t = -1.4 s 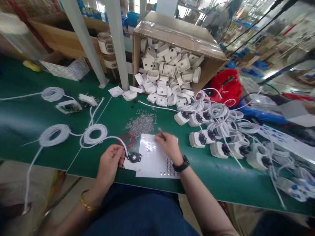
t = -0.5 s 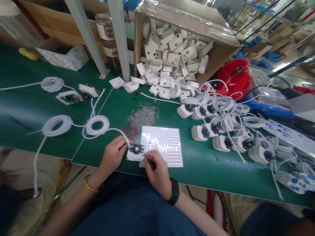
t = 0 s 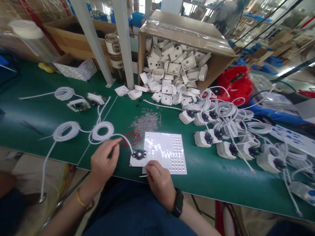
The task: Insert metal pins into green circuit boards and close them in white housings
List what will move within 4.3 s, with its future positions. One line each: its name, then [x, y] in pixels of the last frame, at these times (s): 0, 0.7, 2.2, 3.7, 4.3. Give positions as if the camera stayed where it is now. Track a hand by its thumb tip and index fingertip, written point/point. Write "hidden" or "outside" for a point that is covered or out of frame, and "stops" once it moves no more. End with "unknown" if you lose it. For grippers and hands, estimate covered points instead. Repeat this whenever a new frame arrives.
white housing with black mount and coiled cable: [138, 158] [138, 158] [137, 155] [220, 147] [191, 137]
dark metal tweezers: [145, 176] [145, 169] [147, 154] [201, 143] [193, 133]
left hand: [118, 145]/[122, 139] [122, 123]/[123, 120] [133, 163]/[129, 167] [191, 77]/[185, 67] [140, 118]/[141, 107]
right hand: [150, 170]/[144, 169] [150, 166]/[143, 166] [142, 163]/[142, 146] [194, 145]/[204, 134] [194, 144]/[189, 133]

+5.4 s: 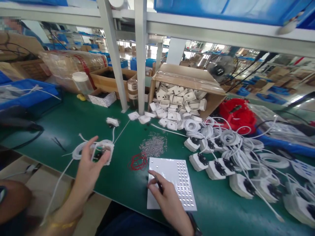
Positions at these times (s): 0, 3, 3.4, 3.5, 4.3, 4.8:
open white housing with green circuit board and coiled cable: [102, 153] hidden [137, 160] stops
dark metal tweezers: [159, 185] hidden [159, 155] [160, 157] [159, 172] [162, 177]
bunch of small black parts: hidden hidden hidden [129, 117] [142, 126] [140, 127]

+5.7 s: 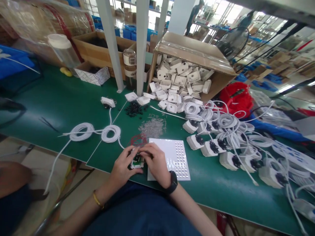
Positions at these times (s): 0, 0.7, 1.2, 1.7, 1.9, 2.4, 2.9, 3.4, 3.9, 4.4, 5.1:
open white housing with green circuit board and coiled cable: [137, 161] [139, 163] [140, 162] [138, 162] [139, 159] [142, 153] [138, 156] stops
dark metal tweezers: hidden [128, 137] [160, 116] [176, 140] [181, 140] [168, 145] [140, 149] [147, 141] [146, 136] [139, 137] [143, 135]
thin red rubber sealing ring: hidden hidden [146, 127] [169, 155] [165, 157] [165, 157] [149, 153] [138, 151] [138, 154] stops
left hand: [142, 168]/[139, 148] [143, 173]/[138, 152] [143, 171]/[139, 148] [143, 170]/[138, 151] [144, 166]/[137, 147] [147, 161]/[140, 143] [144, 158]/[143, 145] [145, 164]/[141, 144] [143, 167]/[131, 140] [143, 167]/[132, 148] [142, 166]/[135, 147]
right hand: [143, 152]/[139, 153] [131, 143]/[131, 141] [151, 123]/[154, 124] [168, 147]/[171, 148] [175, 145]/[175, 144] [167, 147]/[166, 148] [138, 155]/[134, 153] [144, 146]/[145, 147] [140, 145]/[142, 145] [135, 144]/[139, 145] [138, 143]/[146, 144]

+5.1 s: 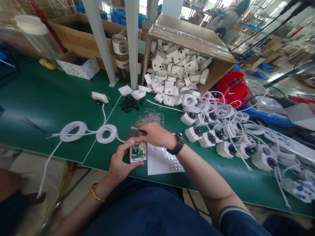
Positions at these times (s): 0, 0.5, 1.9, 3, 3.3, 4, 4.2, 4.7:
dark metal tweezers: [140, 130] [149, 138] [141, 139] hidden hidden [139, 136] [141, 136] [145, 137]
left hand: [142, 163]/[133, 144] [141, 167]/[134, 152] [144, 168]/[134, 149] [145, 164]/[139, 144] [144, 165]/[139, 143] [144, 165]/[133, 142] [144, 165]/[137, 145] [144, 166]/[138, 148]
right hand: [136, 139]/[144, 140] [144, 144]/[144, 146] [139, 143]/[142, 146] [158, 122]/[158, 124] [157, 123]/[156, 124] [138, 147]/[144, 145] [140, 146]/[145, 145] [142, 146]/[145, 146]

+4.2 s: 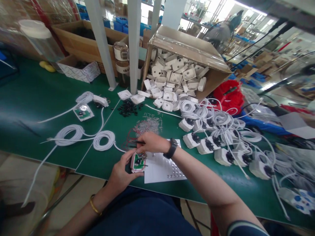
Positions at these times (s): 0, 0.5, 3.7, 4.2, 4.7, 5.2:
open white housing with green circuit board and coiled cable: [139, 163] [138, 163] [143, 158] stops
dark metal tweezers: [138, 142] [142, 143] hidden [150, 155] [155, 156] [160, 157]
thin red rubber sealing ring: [139, 163] [138, 163] hidden hidden [144, 159] [144, 159]
left hand: [141, 173]/[134, 151] [141, 173]/[135, 154] [144, 164]/[137, 147] [142, 165]/[139, 149] [142, 165]/[140, 148] [144, 166]/[141, 148]
right hand: [137, 152]/[142, 151] [139, 152]/[142, 152] [146, 170]/[146, 163] [147, 152]/[143, 154] [136, 113]/[133, 113] [152, 155]/[148, 156]

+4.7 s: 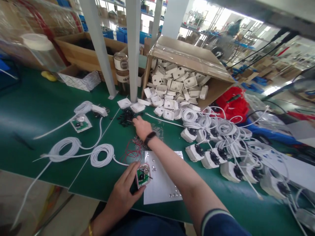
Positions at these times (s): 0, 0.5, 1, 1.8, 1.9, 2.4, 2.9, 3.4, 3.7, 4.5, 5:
open white housing with green circuit board and coiled cable: [143, 176] [143, 176] [140, 178] [140, 175] [141, 180] [149, 188] [148, 188] [148, 178] stops
dark metal tweezers: [155, 174] [161, 176] [176, 178] [204, 182] [208, 189] [200, 183] [199, 182] [192, 183] [176, 180] stops
thin red rubber sealing ring: [143, 176] [143, 176] [142, 176] [140, 175] [141, 180] [149, 188] [148, 188] [148, 178] stops
left hand: [141, 183]/[139, 164] [144, 183]/[140, 163] [145, 188]/[141, 165] [142, 187]/[135, 163] [143, 193]/[138, 166] [147, 200]/[149, 174] [148, 202]/[148, 173] [151, 193]/[143, 167] stops
right hand: [135, 123]/[133, 122] [152, 174]/[148, 174] [150, 180]/[138, 180] [201, 173]/[181, 173] [217, 179]/[192, 184] [188, 177]/[187, 179] [188, 177]/[188, 181] [186, 180]/[185, 180] [165, 178]/[166, 179] [162, 180]/[163, 180] [162, 178]/[163, 179]

